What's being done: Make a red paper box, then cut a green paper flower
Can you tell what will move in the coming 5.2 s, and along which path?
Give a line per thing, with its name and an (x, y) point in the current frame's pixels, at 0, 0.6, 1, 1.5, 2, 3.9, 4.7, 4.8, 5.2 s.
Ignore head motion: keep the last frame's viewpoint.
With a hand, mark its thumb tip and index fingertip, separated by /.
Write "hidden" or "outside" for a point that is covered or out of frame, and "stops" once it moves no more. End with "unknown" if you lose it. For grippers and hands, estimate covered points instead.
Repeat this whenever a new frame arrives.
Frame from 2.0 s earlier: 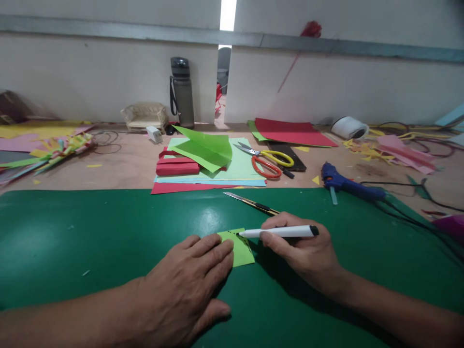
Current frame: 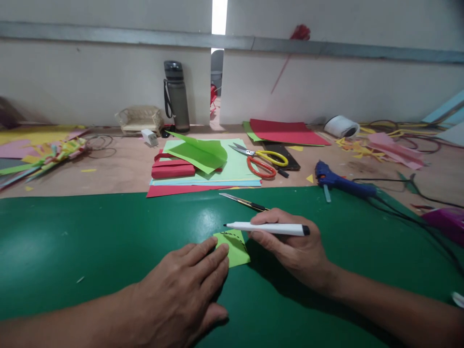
white marker pen: (268, 228) (270, 235) (290, 233) (288, 234) (317, 210) (308, 173) (316, 174) stops
small folded green paper: (232, 249) (232, 250) (232, 249) (232, 248) (234, 249) (236, 251) (234, 252) (235, 252) (230, 229)
left hand: (226, 313)/(235, 264) (226, 314)/(235, 264) (226, 313)/(234, 265) (228, 315)/(236, 269) (230, 308)/(239, 270) (229, 293)/(237, 265) (233, 302)/(235, 276) (226, 289)/(234, 269) (231, 221)/(229, 224)
right hand: (252, 230)/(250, 230) (255, 234)/(251, 236) (269, 231)/(273, 241) (268, 233)/(273, 244) (289, 209)/(283, 203) (295, 180)/(291, 179) (246, 231)/(242, 237) (246, 231)/(241, 237) (248, 210)/(245, 218)

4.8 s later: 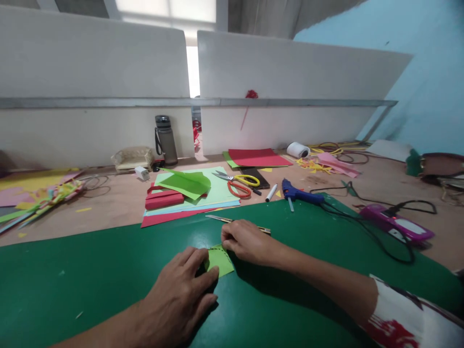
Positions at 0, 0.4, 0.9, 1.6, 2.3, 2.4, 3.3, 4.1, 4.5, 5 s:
small folded green paper: (220, 262) (213, 242) (212, 228) (211, 225) (204, 215) (203, 214) (177, 189) (184, 197) stops
scissors with red and yellow handles: (237, 182) (237, 182) (237, 182) (237, 182) (237, 181) (237, 180) (222, 220) (223, 224) stops
left hand: (213, 294)/(220, 277) (213, 234)/(213, 238) (210, 223)/(209, 232) (213, 227)/(208, 241) (207, 217)/(202, 231) (205, 217)/(201, 230) (181, 191)/(185, 189) (186, 200)/(194, 196) stops
right hand: (228, 243)/(225, 249) (227, 224)/(225, 231) (219, 214)/(221, 218) (216, 209)/(221, 218) (234, 182)/(236, 178) (234, 179)/(236, 175) (223, 233)/(207, 221) (218, 238)/(205, 225) stops

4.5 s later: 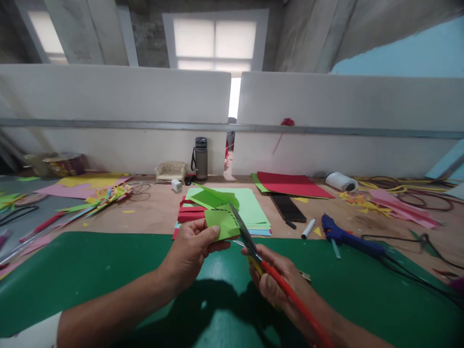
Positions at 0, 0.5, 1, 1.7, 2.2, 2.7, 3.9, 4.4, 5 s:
scissors with red and yellow handles: (259, 259) (258, 259) (258, 259) (258, 260) (258, 260) (259, 260) (263, 261) (265, 264) (267, 266)
left hand: (225, 227)/(230, 222) (227, 227)/(231, 223) (226, 228)/(232, 223) (225, 229)/(231, 225) (226, 228)/(232, 225) (226, 229)/(232, 227) (225, 231)/(231, 233) (223, 233)/(228, 236) (218, 238)/(224, 243)
right hand: (255, 277)/(239, 259) (253, 276)/(239, 257) (255, 273)/(240, 260) (251, 273)/(242, 266) (253, 274)/(248, 272) (253, 276)/(249, 275) (256, 274)/(249, 272) (257, 277)/(260, 282) (262, 286)/(269, 286)

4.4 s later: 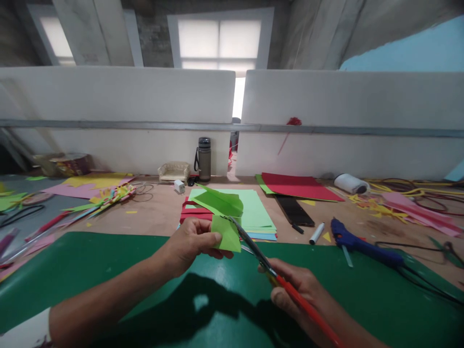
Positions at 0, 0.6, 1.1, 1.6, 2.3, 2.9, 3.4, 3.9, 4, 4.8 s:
small folded green paper: (226, 233) (224, 235) (227, 244) (230, 245) (227, 249) (226, 252) (225, 254) stops
scissors with red and yellow handles: (273, 275) (274, 276) (274, 280) (275, 280) (275, 282) (275, 284) (273, 282) stops
left hand: (227, 239)/(232, 241) (222, 244)/(228, 249) (225, 252)/(231, 258) (232, 236)/(229, 250) (231, 233)/(228, 251) (231, 234)/(224, 252) (228, 232)/(219, 250) (228, 232)/(217, 251) stops
right hand: (263, 288)/(266, 292) (269, 298)/(276, 297) (267, 300)/(253, 280) (275, 295)/(256, 286) (275, 302)/(261, 297) (270, 297)/(264, 300) (272, 303)/(257, 290) (270, 299)/(256, 294) (269, 299)/(255, 288) (266, 296)/(262, 297)

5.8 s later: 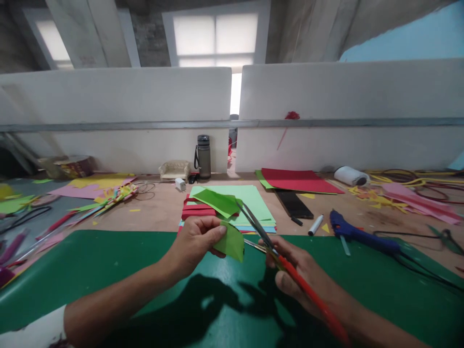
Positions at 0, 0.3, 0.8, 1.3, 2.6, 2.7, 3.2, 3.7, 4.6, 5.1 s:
small folded green paper: (230, 241) (227, 239) (232, 238) (241, 253) (221, 225) (220, 225) (218, 221) (222, 224) (240, 256) (239, 306)
scissors with red and yellow handles: (277, 256) (273, 263) (277, 246) (270, 248) (272, 227) stops
green paper scrap: hidden hidden hidden hidden (232, 244) (232, 244) (232, 244) (238, 242) (268, 207) (268, 207)
left hand: (230, 227)/(228, 239) (227, 221)/(227, 234) (230, 228)/(226, 230) (246, 257)/(238, 258) (220, 233)/(214, 226) (219, 232)/(213, 225) (217, 228)/(211, 221) (221, 230)/(215, 224) (233, 245)/(233, 236) (226, 241)/(228, 237)
right hand: (270, 274)/(258, 253) (274, 282)/(253, 259) (261, 257)/(259, 248) (252, 261)/(249, 238) (272, 229)/(275, 222) (269, 227)/(273, 222) (238, 236)/(244, 239) (243, 235)/(242, 240) (236, 238)/(235, 237) (241, 263)/(235, 265)

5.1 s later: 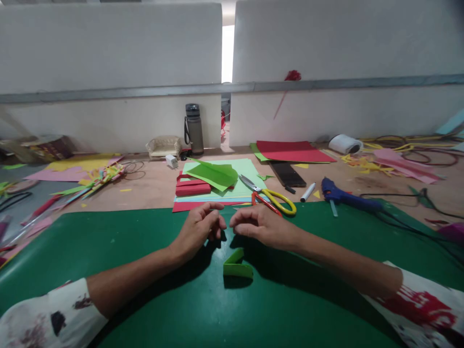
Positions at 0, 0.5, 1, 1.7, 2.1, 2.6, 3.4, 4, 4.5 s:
small folded green paper: (236, 266) (234, 266) (238, 213) (233, 215) (236, 216) (236, 217) (236, 220) stops
left hand: (222, 211)/(224, 208) (222, 214)/(224, 209) (239, 225)/(233, 206) (233, 214)/(232, 219) (232, 217)/(233, 218) (235, 217)/(234, 218) (234, 218)/(233, 220) (228, 208)/(231, 217) (238, 220)/(237, 215)
right hand: (238, 230)/(232, 232) (237, 259)/(231, 261) (239, 207)/(247, 215) (237, 204)/(242, 213) (239, 201)/(240, 212) (236, 203)/(231, 210) (232, 210)/(226, 218) (234, 206)/(236, 222) (234, 204)/(233, 218)

